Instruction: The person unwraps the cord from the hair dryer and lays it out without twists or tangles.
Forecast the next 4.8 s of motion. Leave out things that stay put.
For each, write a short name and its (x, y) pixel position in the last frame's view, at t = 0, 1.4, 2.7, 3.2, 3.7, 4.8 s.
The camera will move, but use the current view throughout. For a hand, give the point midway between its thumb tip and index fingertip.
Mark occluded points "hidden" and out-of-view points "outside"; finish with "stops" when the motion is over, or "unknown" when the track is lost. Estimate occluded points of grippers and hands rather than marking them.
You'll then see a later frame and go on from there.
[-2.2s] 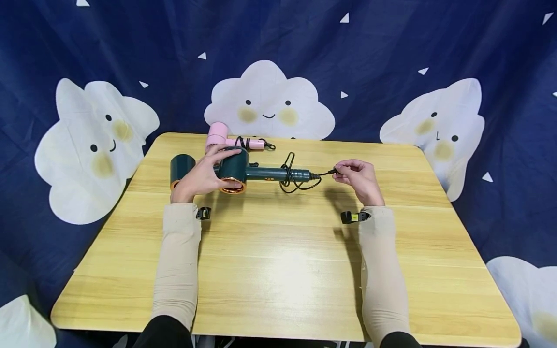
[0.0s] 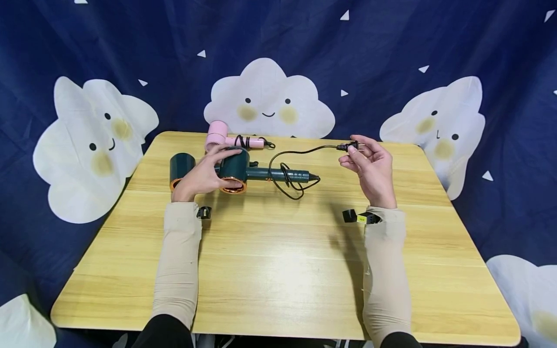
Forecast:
right hand: (349, 142) (346, 151) (353, 162) (357, 171) (360, 168) (349, 152)

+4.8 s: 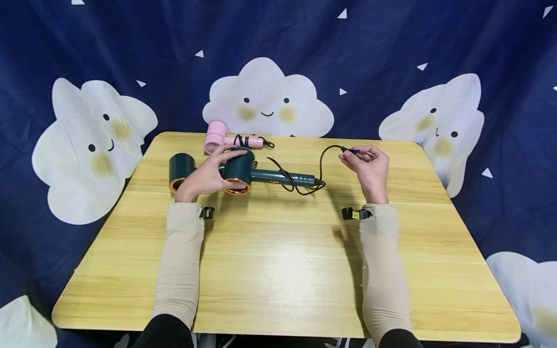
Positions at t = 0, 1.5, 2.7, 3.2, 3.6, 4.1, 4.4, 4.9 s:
dark green hair dryer with black cord: (250, 173) (249, 174) (246, 168) stops
left hand: (243, 169) (243, 171) (237, 165) (235, 161) stops
right hand: (348, 151) (350, 140) (336, 178) (333, 178) (330, 176) (324, 180) stops

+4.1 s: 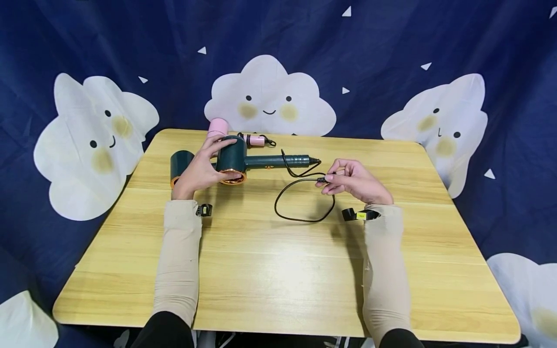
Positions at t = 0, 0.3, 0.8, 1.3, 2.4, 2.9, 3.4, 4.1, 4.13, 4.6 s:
dark green hair dryer with black cord: (244, 161) (245, 161) (246, 163) (249, 168) (250, 173) stops
left hand: (235, 158) (235, 159) (236, 160) (239, 163) (242, 168) (244, 171) (244, 171) (245, 172) (245, 172) (241, 169)
right hand: (326, 179) (322, 182) (322, 179) (323, 174) (329, 157) (337, 149) (346, 145) (361, 144) stops

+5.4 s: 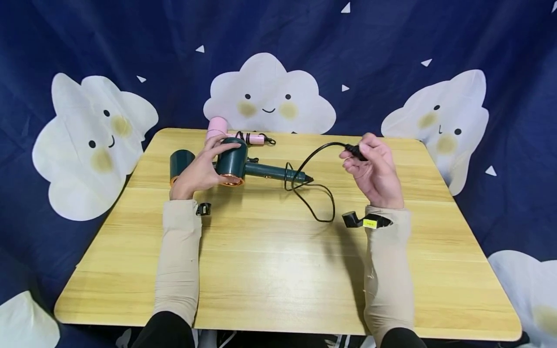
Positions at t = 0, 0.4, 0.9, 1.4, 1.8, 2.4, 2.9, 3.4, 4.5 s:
dark green hair dryer with black cord: (244, 167) (242, 158) (242, 157) (247, 164) (247, 168) (245, 169) (242, 168) (237, 166) (226, 159)
left hand: (235, 163) (233, 156) (230, 153) (235, 159) (237, 162) (235, 165) (232, 162) (227, 162) (214, 154)
right hand: (360, 147) (328, 168) (317, 178) (317, 162) (324, 155) (331, 149) (339, 148) (350, 147) (359, 173)

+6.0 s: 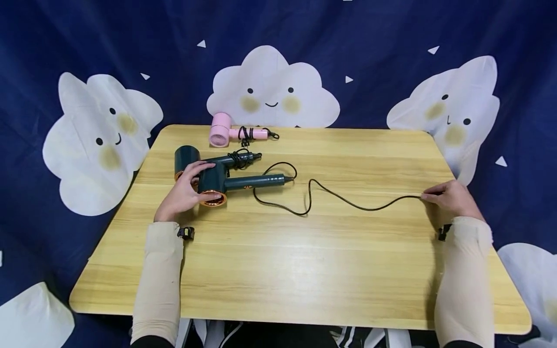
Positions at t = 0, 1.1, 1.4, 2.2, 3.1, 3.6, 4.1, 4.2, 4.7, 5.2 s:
dark green hair dryer with black cord: (225, 183) (220, 183) (219, 183) (210, 184) (206, 178) (207, 175) (208, 176) (208, 176) (205, 178) (205, 179)
left hand: (215, 180) (208, 180) (207, 181) (199, 181) (194, 175) stops
right hand: (423, 195) (337, 183) unknown

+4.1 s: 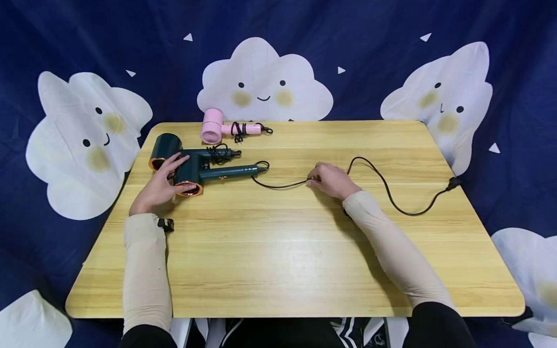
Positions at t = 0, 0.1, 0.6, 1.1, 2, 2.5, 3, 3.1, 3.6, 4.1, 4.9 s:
left hand: (188, 171) (187, 171) (184, 173) (184, 173) (187, 173) (167, 159) (135, 144) (135, 145) (148, 149) (148, 149) (142, 141)
right hand: (307, 183) (307, 184) (316, 173) (336, 168) (319, 170) (289, 152) (246, 147) (243, 147) (239, 147) (232, 149) (223, 141)

